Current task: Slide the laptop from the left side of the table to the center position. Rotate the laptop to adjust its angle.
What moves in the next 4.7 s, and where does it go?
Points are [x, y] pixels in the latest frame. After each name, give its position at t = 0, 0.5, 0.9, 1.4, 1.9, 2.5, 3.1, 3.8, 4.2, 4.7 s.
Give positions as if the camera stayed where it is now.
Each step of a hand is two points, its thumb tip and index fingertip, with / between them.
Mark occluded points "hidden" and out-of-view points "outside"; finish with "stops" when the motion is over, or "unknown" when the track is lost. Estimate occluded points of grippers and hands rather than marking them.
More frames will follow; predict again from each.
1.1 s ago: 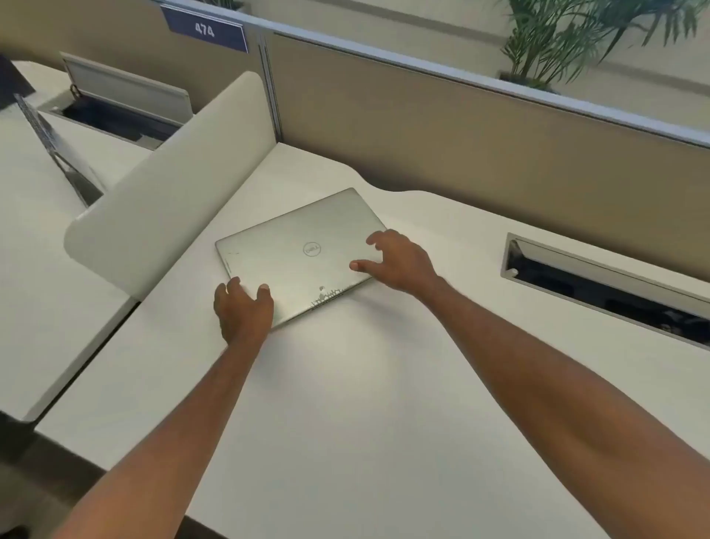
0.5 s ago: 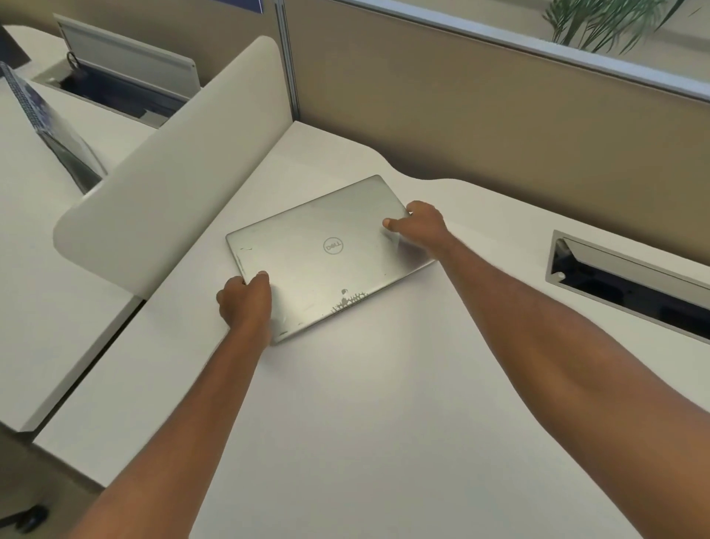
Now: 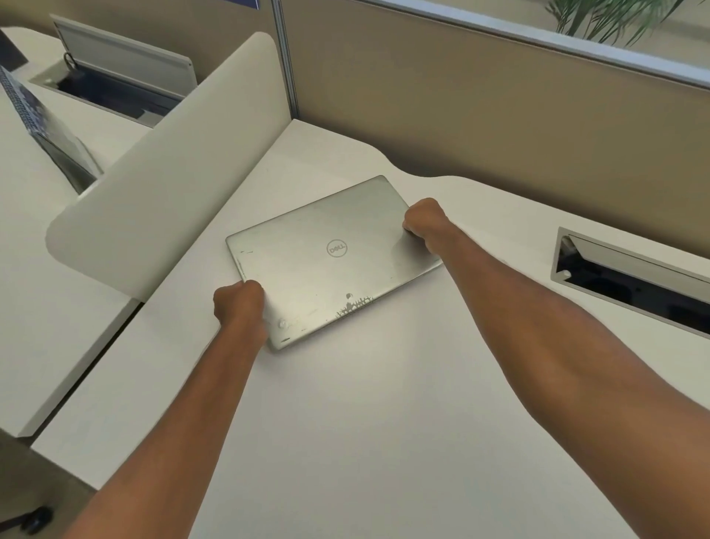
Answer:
silver Dell laptop: [336, 251] [376, 271] [442, 316] [566, 420] [635, 494] [646, 506] [657, 516] [643, 502] [651, 507] [663, 499]
left hand: [255, 298]/[257, 293] [292, 321]/[291, 315] [344, 365]/[353, 356] [441, 450]/[457, 448] [499, 494]/[509, 496] [520, 504]/[521, 503] [566, 428]/[548, 392] [602, 431]/[583, 399] [584, 450]/[576, 432] [571, 487]/[586, 468]
right hand: [413, 225]/[414, 219] [457, 240]/[450, 238] [535, 286]/[528, 281] [668, 402]/[672, 390] outside outside outside outside outside outside

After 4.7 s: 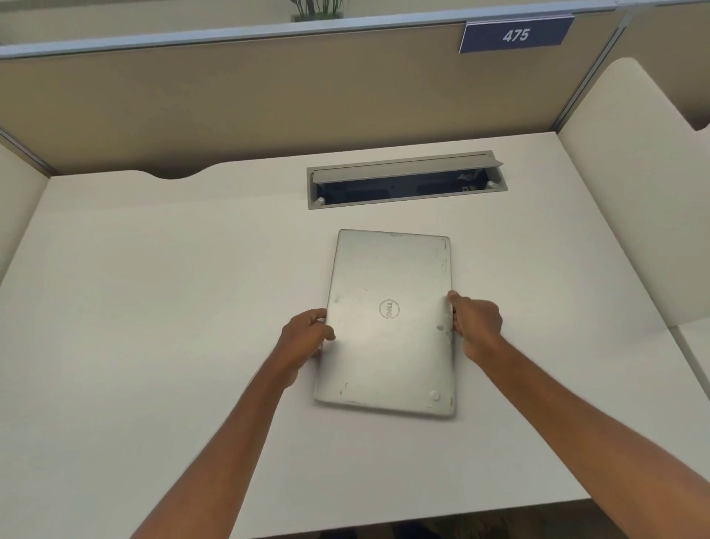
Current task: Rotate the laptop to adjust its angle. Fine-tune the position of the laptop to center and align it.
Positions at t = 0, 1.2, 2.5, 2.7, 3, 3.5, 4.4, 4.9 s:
silver Dell laptop: [388, 313] [392, 310] [408, 311] stops
left hand: [330, 339]/[341, 322] [384, 244]/[362, 239] [331, 293]/[307, 321] [329, 308]/[304, 337] [329, 323]/[307, 351] [338, 343]/[330, 343] [354, 387]/[324, 349] [358, 388]/[321, 346]
right hand: [451, 294]/[452, 313] [425, 399]/[422, 400] [493, 304]/[497, 313] [487, 291]/[494, 298] [483, 281]/[491, 287] [485, 292]/[487, 293] [482, 383]/[493, 312] [479, 384]/[496, 309]

